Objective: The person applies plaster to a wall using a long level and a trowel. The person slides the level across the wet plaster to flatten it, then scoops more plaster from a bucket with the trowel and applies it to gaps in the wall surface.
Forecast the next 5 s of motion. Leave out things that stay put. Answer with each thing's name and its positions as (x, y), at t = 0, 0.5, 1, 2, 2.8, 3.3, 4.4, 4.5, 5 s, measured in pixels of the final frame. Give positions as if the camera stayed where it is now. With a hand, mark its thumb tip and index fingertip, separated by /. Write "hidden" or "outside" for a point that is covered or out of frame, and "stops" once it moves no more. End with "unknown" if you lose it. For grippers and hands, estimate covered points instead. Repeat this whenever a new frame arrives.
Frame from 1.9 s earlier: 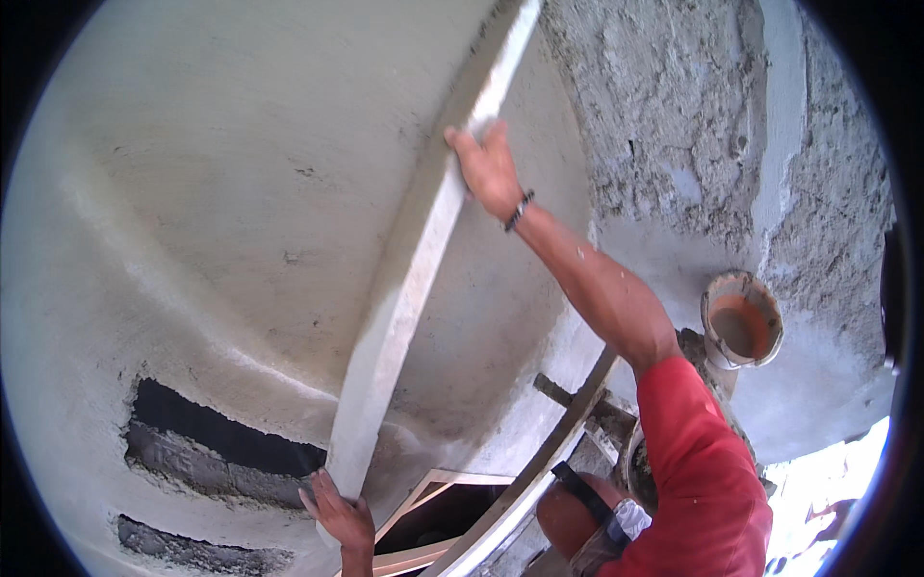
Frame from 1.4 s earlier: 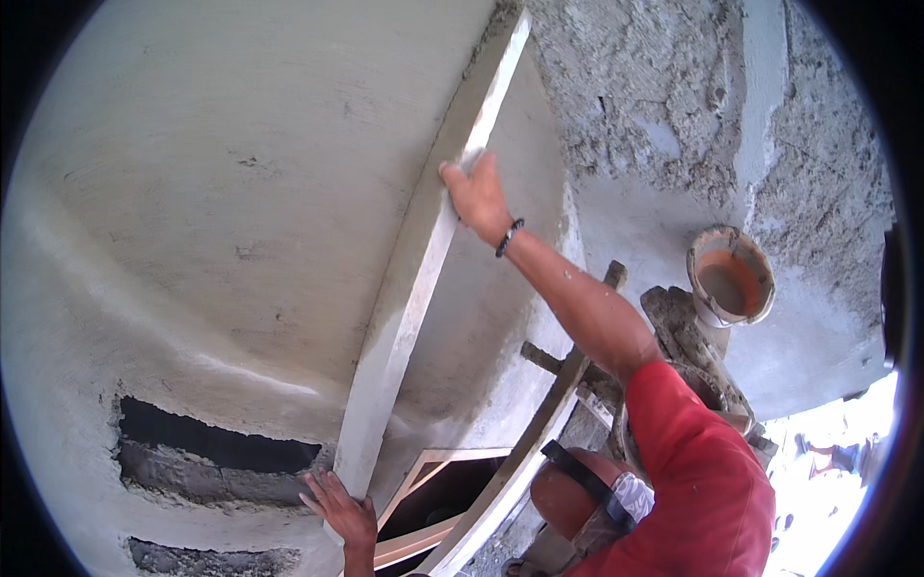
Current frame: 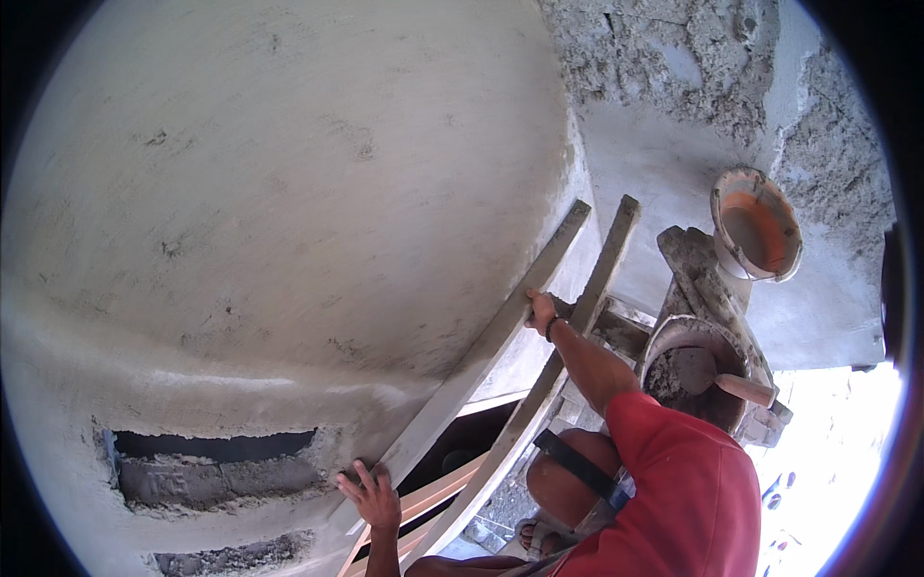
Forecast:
long metal straightedge level: (469, 375) (435, 345) (344, 264) (35, 276) hidden hidden hidden hidden hidden
left hand: (381, 486)/(376, 469) (358, 505)/(333, 481) (330, 498)/(293, 482) (143, 535)/(105, 524) unknown
right hand: (528, 289)/(526, 294) (483, 237)/(489, 232) (386, 99)/(426, 95) unknown

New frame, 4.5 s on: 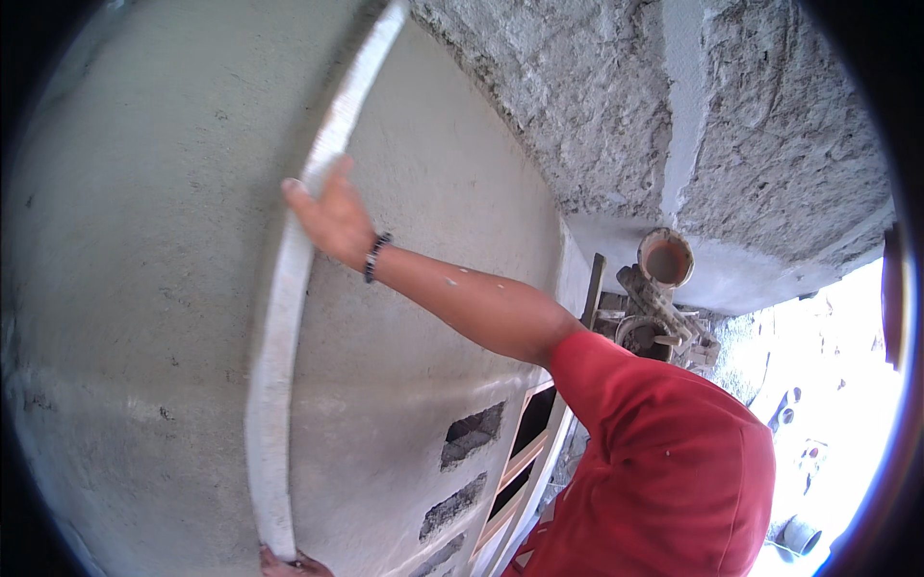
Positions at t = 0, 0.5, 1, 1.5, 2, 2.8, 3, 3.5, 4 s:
long metal straightedge level: (284, 296) (415, 342) (479, 392) (530, 447) (525, 467) (537, 431) (535, 429) (618, 349) (582, 359)
left hand: (292, 547)/(269, 549) (361, 523)/(340, 516) (412, 539)/(387, 524) (446, 553)/(428, 544) (427, 554)/(416, 533) (440, 525)/(343, 499) (541, 489)/(495, 417) (559, 423)/(562, 331) (523, 362)/(529, 325)
right hand: (291, 189)/(350, 166) (445, 253)/(455, 256) (519, 309)/(522, 310) (590, 367)/(589, 363) (606, 388)/(596, 390) (624, 371)/(612, 374) (625, 369)/(612, 372) (650, 385)/(644, 392) (676, 375)/(675, 369)

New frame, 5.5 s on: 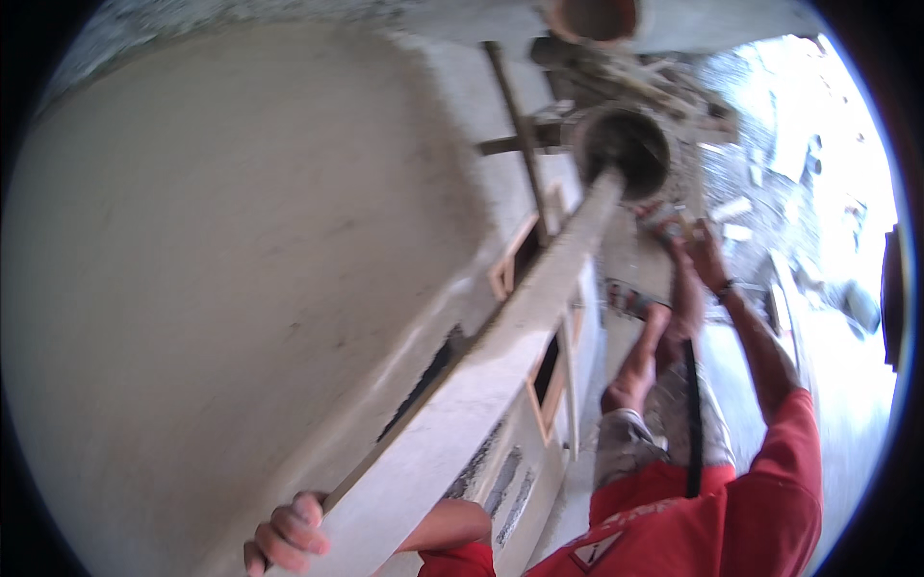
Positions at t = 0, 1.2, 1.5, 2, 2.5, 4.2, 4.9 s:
long metal straightedge level: (484, 378) (504, 394) (521, 404) (538, 396) (535, 455) (561, 496) (567, 455)
wooden-handled trowel: (690, 224) (677, 211) (712, 265) (678, 265) (657, 171) (578, 362) (618, 433)
left hand: outside/(251, 575) outside outside outside outside (495, 573)/outside (500, 522)/(505, 522)
right hand: (682, 249)/(683, 225) (689, 270)/(694, 246) (744, 332)/(738, 282) (726, 287)/(706, 261) (685, 192)/(681, 180) (667, 313)/(676, 297) (712, 389)/(721, 369)

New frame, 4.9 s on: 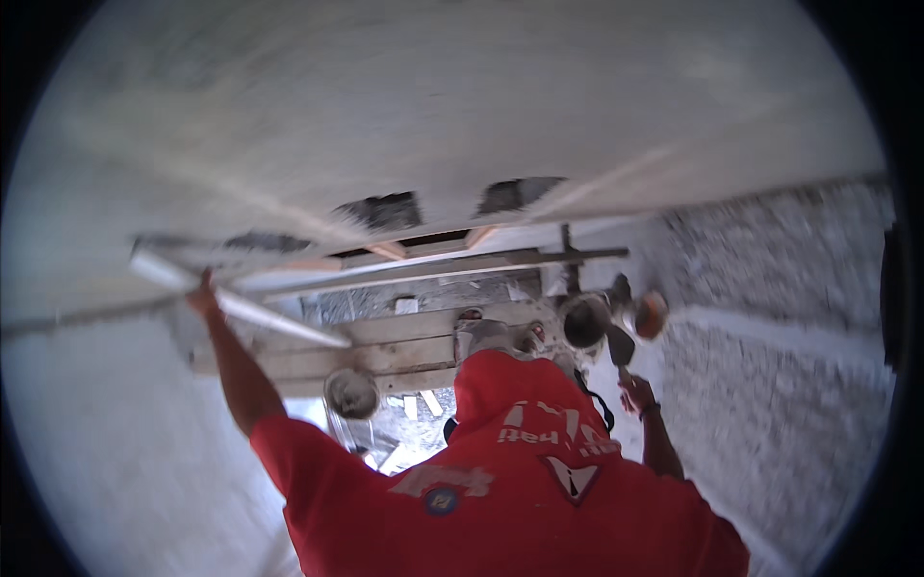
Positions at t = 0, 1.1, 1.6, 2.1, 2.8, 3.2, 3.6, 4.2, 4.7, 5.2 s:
long metal straightedge level: (238, 303) (270, 335) stops
wooden-handled trowel: (621, 355) (624, 367) (590, 323) (585, 336) stops
orange water bucket: (648, 314) (648, 314) (648, 314) (648, 314) (640, 319) (631, 333) (623, 337) (616, 327) (616, 325) (633, 330)
left hand: (210, 267)/(199, 272) (446, 299)/(419, 287) (559, 300)/(550, 283) (568, 310)/(562, 294) (568, 305)/(566, 292) (561, 303)/(560, 290) (562, 301)/(564, 290) (563, 301)/(566, 293) (562, 302)/(565, 294) (553, 300)/(551, 288)
right hand: (619, 383)/(620, 383) (612, 381)/(607, 391) (585, 340)/(582, 337) (628, 348)/(634, 346) (630, 337)/(631, 333) (616, 360)/(618, 359) (605, 368)/(609, 369) (607, 360)/(609, 359) (609, 358)/(613, 357) (615, 354)/(620, 352)

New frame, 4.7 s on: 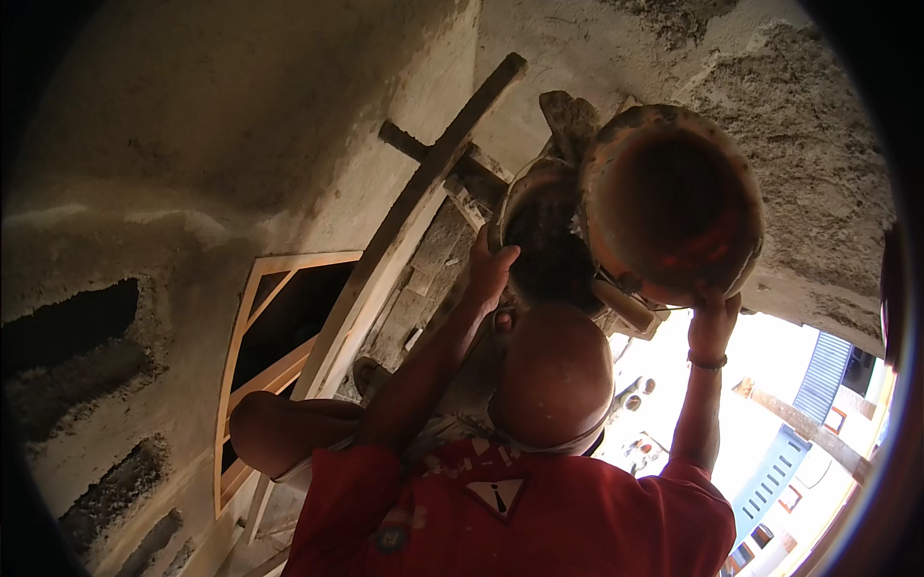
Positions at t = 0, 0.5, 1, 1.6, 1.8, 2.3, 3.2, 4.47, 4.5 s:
wooden-handled trowel: (612, 297) (612, 297) (612, 297) (600, 291) (594, 290) (584, 282) (594, 234) (589, 239) (588, 238)
orange water bucket: (670, 205) (696, 167) (662, 130) stops
dark plaster bucket: (549, 238) (565, 239) (570, 241) (577, 236) (554, 239) (566, 235) (578, 242) stops
left hand: (516, 249)/(509, 227) (506, 252)/(485, 232) (510, 266)/(505, 246) (539, 256)/(525, 227) (525, 267)/(508, 230) (530, 262)/(524, 242) (531, 266)/(527, 239) (537, 260)/(530, 228) (536, 260)/(531, 229)
right hand: (706, 282)/(710, 265) (697, 235)/(701, 223) (675, 169)/(671, 165) (608, 309)/(610, 286) (630, 301)/(613, 290) (606, 294)/(597, 275) (606, 237)/(611, 237) (570, 233)/(549, 213) (565, 231)/(545, 210)

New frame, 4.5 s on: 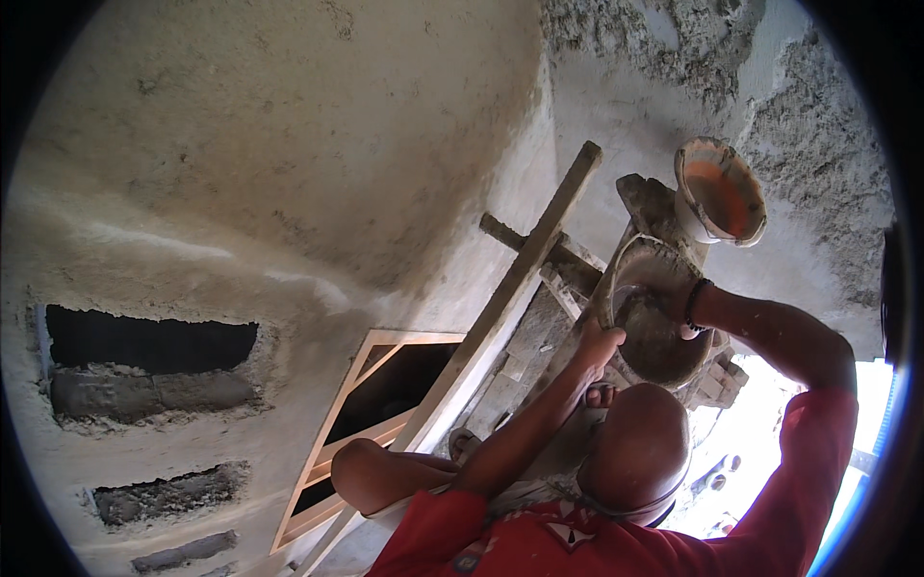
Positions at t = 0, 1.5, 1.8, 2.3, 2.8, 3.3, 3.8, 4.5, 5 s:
wooden-handled trowel: (657, 309) (676, 301) (646, 357) (645, 296) (652, 307) (662, 297) (678, 296) (666, 293) (582, 319)
dark plaster bucket: (654, 312) (645, 315) (649, 313) (628, 317) (643, 315) (648, 314) (645, 320) (639, 310) (553, 293)
left hand: (619, 336)/(614, 308) (604, 336)/(604, 319) (605, 338)/(606, 319) (585, 341)/(580, 320) (603, 337)/(598, 326) (612, 328)/(605, 306) (610, 329)/(599, 313) (603, 336)/(598, 317) (526, 335)/(524, 327)
right hand: (642, 306)/(624, 289) (693, 313)/(694, 311) (669, 375)/(667, 363) (660, 320)/(663, 316) (677, 337)/(680, 329) (676, 325)/(678, 324) (692, 315)/(694, 317) (678, 298)/(680, 295) (610, 322)/(605, 315)

